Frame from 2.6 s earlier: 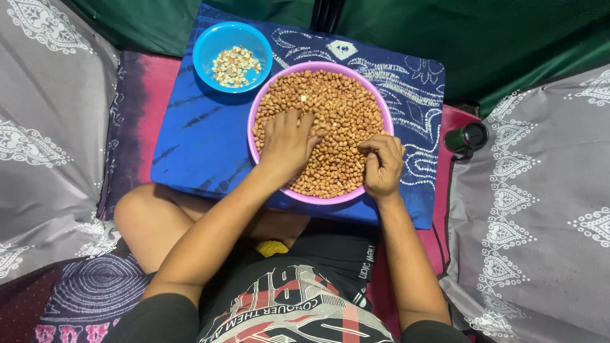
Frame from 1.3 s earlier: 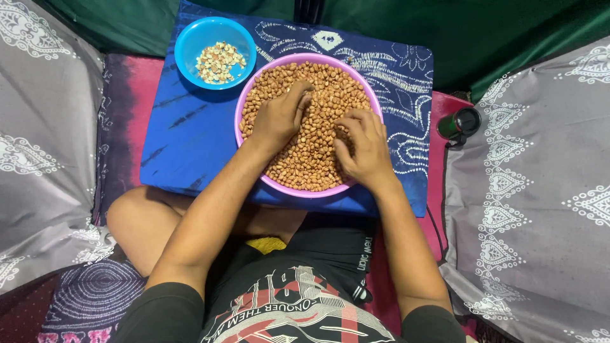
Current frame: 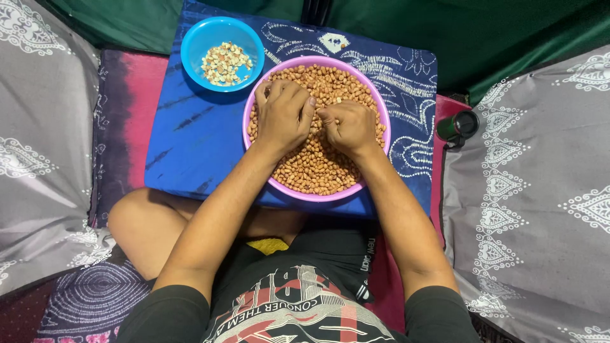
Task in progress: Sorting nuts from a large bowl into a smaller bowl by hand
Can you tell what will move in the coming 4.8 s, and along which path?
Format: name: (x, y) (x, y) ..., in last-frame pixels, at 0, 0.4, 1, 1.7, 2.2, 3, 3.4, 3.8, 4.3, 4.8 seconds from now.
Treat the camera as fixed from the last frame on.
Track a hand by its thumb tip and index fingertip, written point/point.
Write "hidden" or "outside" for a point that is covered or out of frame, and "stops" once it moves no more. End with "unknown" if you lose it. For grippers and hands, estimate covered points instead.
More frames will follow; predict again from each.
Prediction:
left hand: (313, 97)/(307, 106) (307, 100)/(307, 100) (311, 107)/(312, 103) (302, 138)/(317, 113) (288, 101)/(290, 95) (313, 99)/(313, 94) (319, 102)/(317, 97) (338, 137)/(336, 134) (338, 142)/(334, 137) (336, 143)/(332, 139)
right hand: (320, 111)/(333, 126) (348, 70)/(342, 65) (355, 49)/(351, 45) (337, 143)/(325, 110) (341, 134)/(336, 119) (350, 134)/(343, 129) (351, 133)/(344, 128) (345, 138)/(345, 130) (344, 138)/(344, 138) (344, 142)/(345, 142)

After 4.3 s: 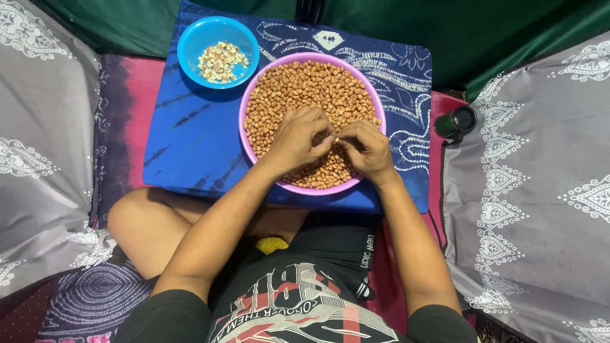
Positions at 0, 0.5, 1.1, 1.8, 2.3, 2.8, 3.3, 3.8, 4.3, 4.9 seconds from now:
left hand: (332, 141)/(328, 136) (330, 142)/(326, 137) (331, 142)/(324, 138) (320, 160)/(325, 152) (327, 171)/(328, 164) (303, 138)/(306, 136) (289, 104)/(286, 101) (315, 139)/(317, 123) (314, 134)/(315, 123) (313, 140)/(316, 123)
right hand: (338, 137)/(338, 137) (338, 141)/(339, 141) (337, 142)/(337, 143) (350, 130)/(344, 134) (346, 129)/(345, 134) (348, 129)/(346, 136) (352, 123)/(349, 108) (344, 128)/(343, 116) (341, 132)/(341, 125) (337, 133)/(341, 127)

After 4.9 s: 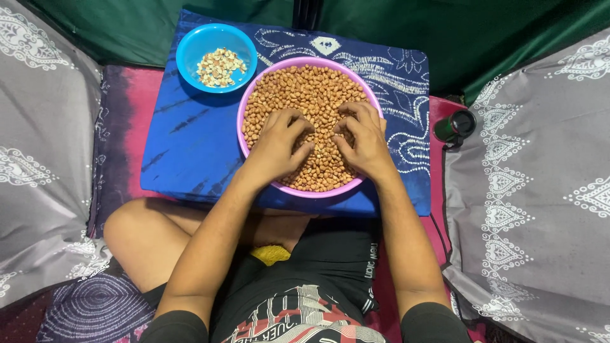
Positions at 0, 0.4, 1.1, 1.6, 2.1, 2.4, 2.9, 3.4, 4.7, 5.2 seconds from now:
left hand: (309, 146)/(311, 129) (306, 146)/(308, 133) (311, 152)/(312, 141) (313, 162)/(313, 153) (223, 63)/(223, 41) (248, 117)/(254, 113) (265, 147)/(272, 131) (263, 145)/(269, 132) (315, 167)/(309, 168) (313, 162)/(311, 162)
right hand: (333, 139)/(336, 133) (336, 143)/(337, 134) (335, 140)/(333, 138) (324, 161)/(320, 157) (337, 155)/(330, 152) (370, 138)/(370, 129) (359, 138)/(359, 135) (349, 142)/(353, 137) (319, 164)/(321, 164) (326, 163)/(325, 160)

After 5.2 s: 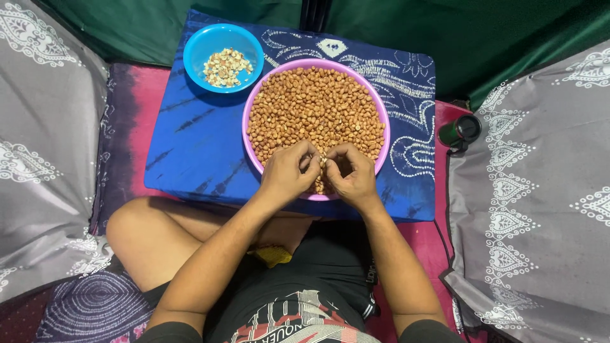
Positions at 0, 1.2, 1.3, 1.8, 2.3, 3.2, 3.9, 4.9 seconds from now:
left hand: (317, 162)/(314, 162) (296, 130)/(295, 127) (254, 81)/(256, 74) (320, 102)/(321, 97) (336, 91)/(337, 84) (334, 94)/(334, 88) (337, 87)/(337, 90) (277, 46)/(278, 41)
right hand: (329, 163)/(329, 160) (338, 152)/(334, 149) (353, 146)/(350, 142) (357, 128)/(361, 120) (342, 89)/(344, 84) (344, 92)/(342, 87) (342, 92)/(342, 95) (343, 101)/(347, 95)

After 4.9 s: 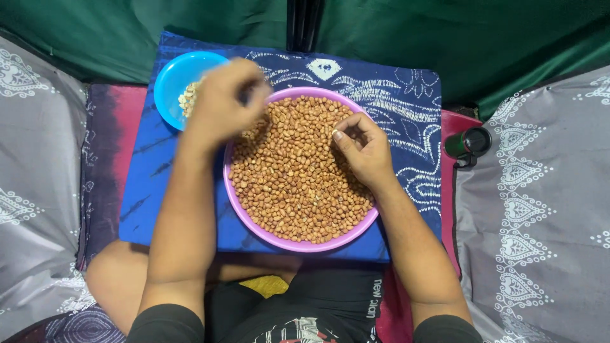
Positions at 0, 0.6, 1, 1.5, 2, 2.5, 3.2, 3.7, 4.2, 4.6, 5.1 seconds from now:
brown peanut: hidden hidden hidden hidden hidden hidden hidden (332, 150) (322, 142) stops
left hand: (259, 91)/(260, 86) (307, 117)/(309, 113) (217, 57)/(214, 64) (257, 74)/(258, 77) (289, 119)/(293, 117) (295, 128)/(295, 129) (297, 131)/(297, 131) (322, 152)/(330, 146) (317, 145)/(316, 143) (313, 150)/(312, 145) (314, 146)/(317, 143)
right hand: (335, 138)/(339, 132) (342, 131)/(341, 127) (346, 151)/(345, 146) (339, 158)/(337, 152) (331, 166)/(333, 158) (337, 171)/(341, 160) (342, 154)/(339, 150) (334, 151)/(339, 143) (325, 145)/(324, 142) (322, 149)/(323, 149) (326, 144)/(324, 142)

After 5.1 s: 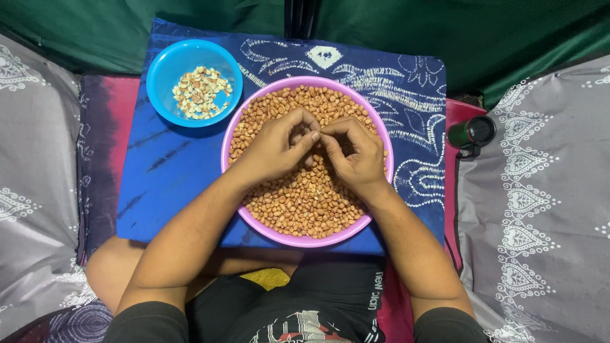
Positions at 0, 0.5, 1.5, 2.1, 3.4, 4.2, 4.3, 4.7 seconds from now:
left hand: (314, 137)/(316, 133) (299, 136)/(302, 126) (188, 78)/(198, 66) (189, 58)/(186, 76) (222, 86)/(226, 94) (280, 174)/(287, 163) (275, 174)/(281, 163) (299, 206)/(309, 169)
right hand: (325, 135)/(323, 133) (321, 135)/(326, 133) (327, 133)/(330, 133) (354, 128)/(336, 128) (328, 153)/(319, 149) (317, 137)/(314, 128) (309, 161)/(301, 150) (316, 199)/(306, 152)

